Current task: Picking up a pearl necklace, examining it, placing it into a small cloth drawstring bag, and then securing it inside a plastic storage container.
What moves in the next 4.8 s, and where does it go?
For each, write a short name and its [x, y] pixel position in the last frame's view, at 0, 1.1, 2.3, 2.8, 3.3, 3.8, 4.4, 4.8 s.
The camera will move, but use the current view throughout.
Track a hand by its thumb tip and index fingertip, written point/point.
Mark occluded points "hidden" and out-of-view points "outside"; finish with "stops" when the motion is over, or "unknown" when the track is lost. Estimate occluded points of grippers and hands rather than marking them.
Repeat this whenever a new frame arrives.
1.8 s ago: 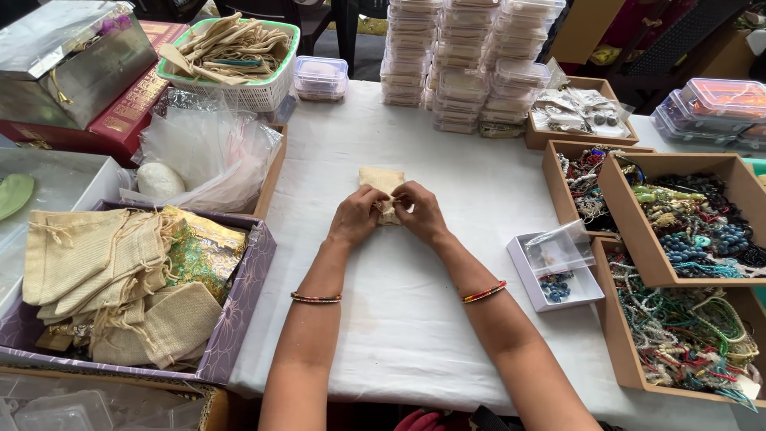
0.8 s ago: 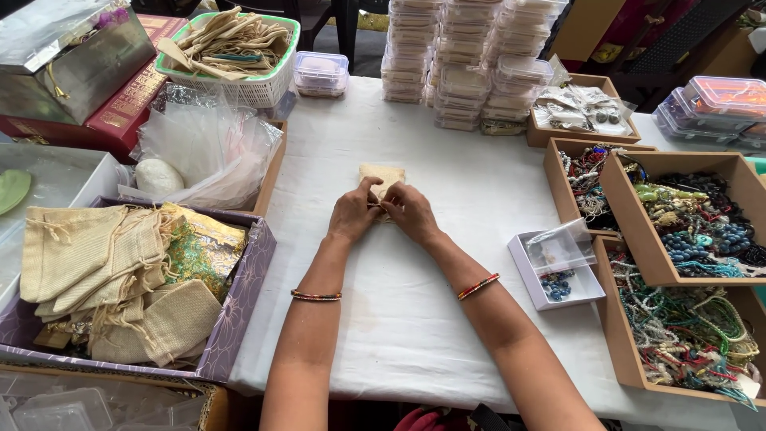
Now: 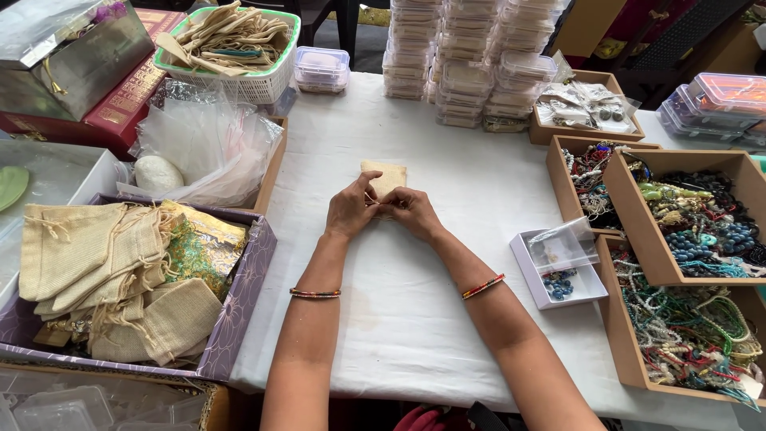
left hand: [382, 204]/[377, 175] [374, 198]/[372, 195] [381, 207]/[380, 201] [383, 205]/[379, 201] [372, 203]/[370, 203] [379, 209]/[371, 208] [381, 218]/[375, 205] [380, 198]/[375, 188]

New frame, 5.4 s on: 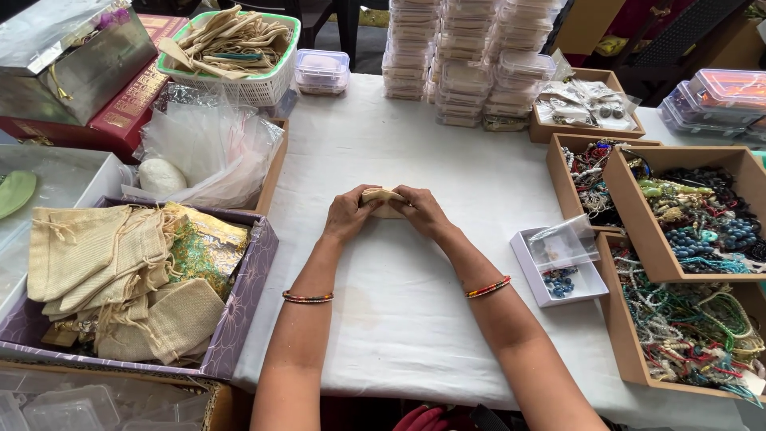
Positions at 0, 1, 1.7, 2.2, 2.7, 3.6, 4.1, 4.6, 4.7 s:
right hand: [389, 202]/[390, 205] [382, 208]/[387, 197] [389, 191]/[392, 200] [390, 191]/[393, 198] [388, 201]/[396, 199] [390, 194]/[400, 198] [391, 193]/[392, 198] [390, 197]/[405, 194] [390, 196]/[404, 193]

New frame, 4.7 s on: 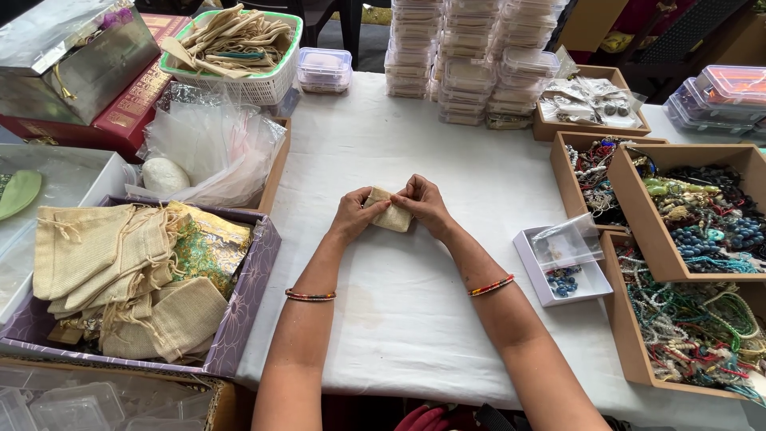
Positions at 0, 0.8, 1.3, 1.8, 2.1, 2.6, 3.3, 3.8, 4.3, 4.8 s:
small beige cloth drawstring bag: [390, 211] [391, 211] [378, 204] [389, 196] [390, 201] [386, 199] [385, 198] [384, 197] [382, 198] [375, 200]
left hand: [390, 202]/[387, 202] [393, 201]/[383, 199] [374, 188]/[361, 177] [363, 178]/[381, 191] [388, 193]/[378, 175] [379, 187]/[376, 174] [388, 203]/[364, 160] [387, 197]/[369, 169] [382, 193]/[362, 166] [369, 185]/[360, 184]
right hand: [394, 195]/[408, 192] [395, 192]/[401, 198] [374, 229]/[370, 194] [382, 204]/[384, 189] [389, 198]/[390, 195] [383, 208]/[386, 194] [384, 213]/[388, 180] [383, 212]/[387, 182] [378, 210]/[387, 189] [380, 219]/[375, 181]

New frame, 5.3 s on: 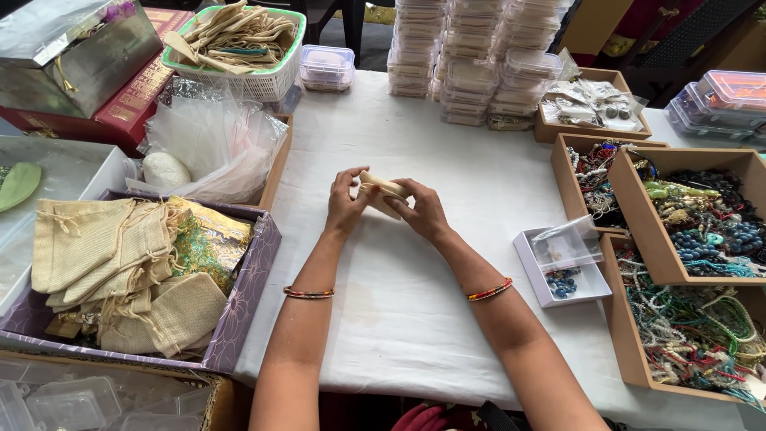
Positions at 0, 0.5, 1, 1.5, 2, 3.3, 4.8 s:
left hand: [376, 182]/[370, 174] [382, 192]/[381, 189] [376, 184]/[375, 186] [384, 196]/[379, 193] stops

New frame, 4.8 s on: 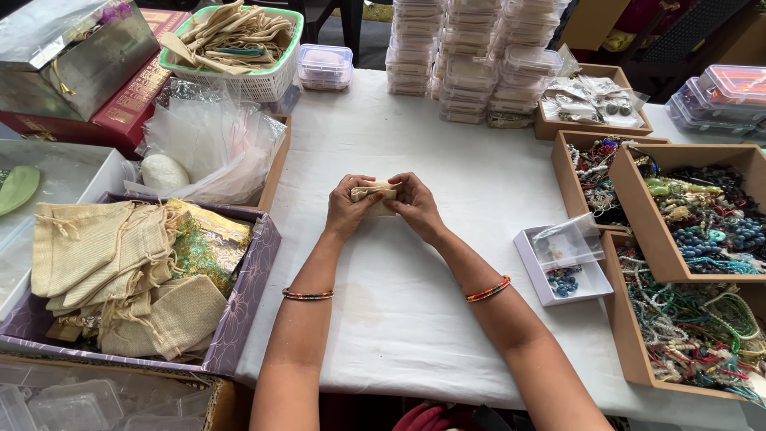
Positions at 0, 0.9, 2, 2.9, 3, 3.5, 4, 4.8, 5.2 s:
small beige cloth drawstring bag: [376, 199] [379, 203] [392, 191] [379, 199] [378, 200] [379, 201] [388, 206] [392, 214] [394, 216]
left hand: [383, 193]/[377, 190] [382, 194]/[379, 191] [379, 187]/[368, 180] [366, 179]/[362, 182] [363, 178]/[361, 182] [364, 177]/[363, 181] [380, 192]/[373, 193] [392, 202]/[377, 199] [388, 203]/[377, 197]
right hand: [386, 200]/[388, 186] [386, 199]/[380, 189] [399, 185]/[400, 176] [391, 191]/[394, 188] [391, 190]/[393, 187] [390, 190]/[394, 187] [396, 185]/[403, 172] [389, 193]/[399, 173] [403, 180]/[403, 176]

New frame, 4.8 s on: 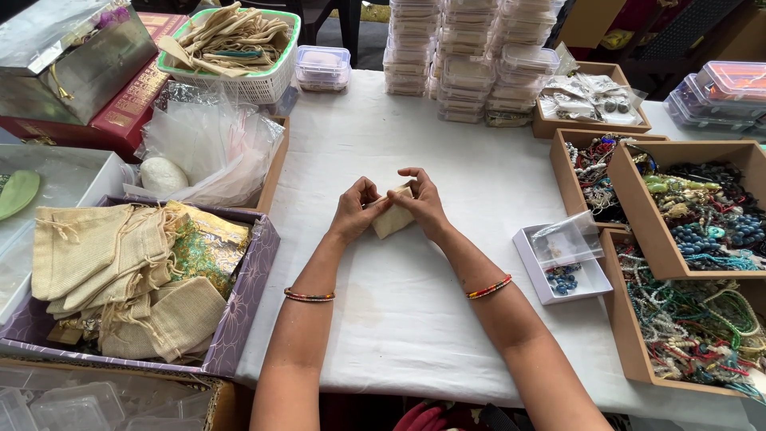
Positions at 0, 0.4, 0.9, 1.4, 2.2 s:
small beige cloth drawstring bag: [393, 213] [395, 214] [395, 215] [377, 191] [389, 198]
left hand: [392, 201]/[377, 198] [388, 202]/[378, 196] [395, 211]/[379, 208] [368, 186]/[370, 182] [390, 196]/[382, 193]
right hand: [389, 192]/[399, 172] [403, 179]/[403, 175] [401, 181]/[401, 175] [367, 219]/[359, 188] [390, 183]/[389, 180]

